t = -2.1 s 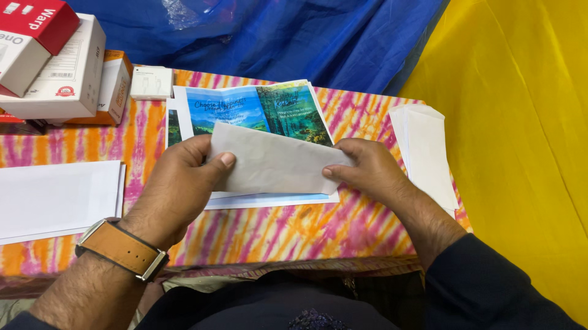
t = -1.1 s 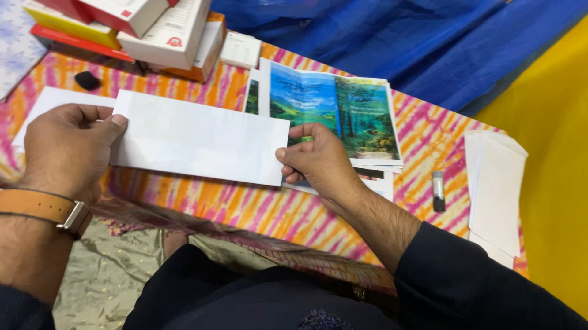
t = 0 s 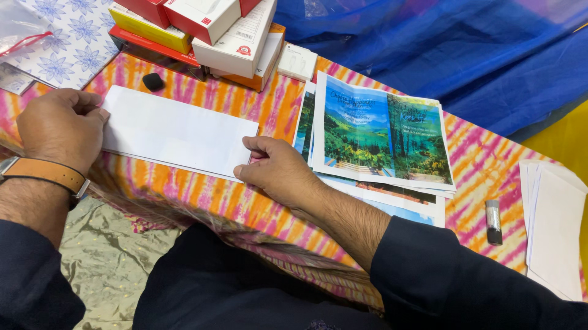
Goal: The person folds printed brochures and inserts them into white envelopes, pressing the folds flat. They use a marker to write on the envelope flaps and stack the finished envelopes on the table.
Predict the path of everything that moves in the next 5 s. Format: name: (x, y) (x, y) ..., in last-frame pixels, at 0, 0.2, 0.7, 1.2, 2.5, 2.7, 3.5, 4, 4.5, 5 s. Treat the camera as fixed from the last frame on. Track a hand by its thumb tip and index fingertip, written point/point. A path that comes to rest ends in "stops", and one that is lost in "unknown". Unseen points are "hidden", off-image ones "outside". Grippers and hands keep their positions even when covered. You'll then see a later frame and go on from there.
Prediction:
white envelope: (179, 131) (178, 135) (166, 133) (186, 149) stops
printed landscape brochure: (383, 134) (383, 134) (383, 134) (383, 134) (389, 143) (387, 141) (400, 160) (411, 159) (402, 168) (388, 167)
left hand: (104, 114)/(94, 110) (105, 117)/(99, 111) (182, 133)/(162, 100) (177, 126)/(157, 89) (336, 140)/(317, 109) (336, 143)/(312, 108) (343, 150)/(331, 128) (376, 171)/(377, 151) (365, 163)/(369, 131) (346, 161)/(351, 129)
right hand: (235, 172)/(244, 145) (233, 175)/(244, 150) (246, 165)/(246, 137) (366, 136)/(359, 126) (382, 207)/(395, 175) (379, 210)/(393, 174) (381, 230)/(394, 197) (380, 224)/(377, 200) (391, 224)/(397, 224) (410, 210)/(420, 198)

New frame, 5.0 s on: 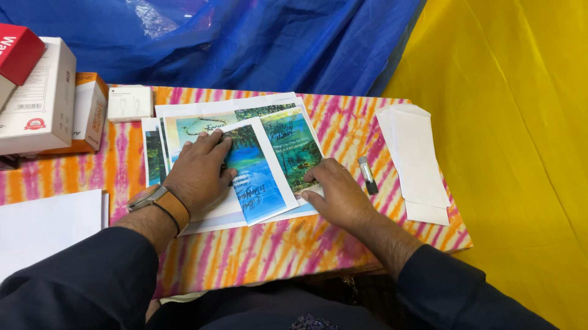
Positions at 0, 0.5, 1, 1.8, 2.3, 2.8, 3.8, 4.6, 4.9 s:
printed landscape brochure: (265, 166) (272, 164) (264, 165) (265, 161) (268, 164) (264, 162) (247, 165) (255, 172) (256, 173)
left hand: (233, 171)/(227, 139) (231, 166)/(229, 139) (219, 149)/(203, 121) (226, 141)/(212, 118) (265, 186)/(245, 150) (263, 189)/(241, 154) (247, 173)/(245, 146) (262, 142)/(254, 112) (252, 140)/(239, 110)
right hand: (304, 196)/(309, 181) (242, 195)/(232, 173) (245, 211)/(241, 209) (272, 245)/(250, 229) (306, 157)/(319, 128) (300, 157)/(300, 149) (268, 212)/(258, 185) (260, 220)/(258, 190) (265, 205)/(284, 167)

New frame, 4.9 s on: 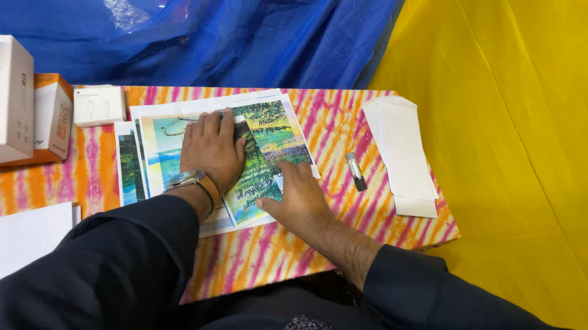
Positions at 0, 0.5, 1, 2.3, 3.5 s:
printed landscape brochure: (248, 172) (247, 172) (260, 171) (261, 170) (267, 167)
left hand: (242, 139)/(226, 109) (240, 141)/(222, 110) (263, 189)/(252, 153) (265, 188)/(242, 151) (275, 193)/(243, 148)
right hand: (259, 205)/(276, 165) (277, 176)/(283, 178) (286, 147)/(282, 137) (313, 169)/(317, 141) (390, 160)/(421, 161)

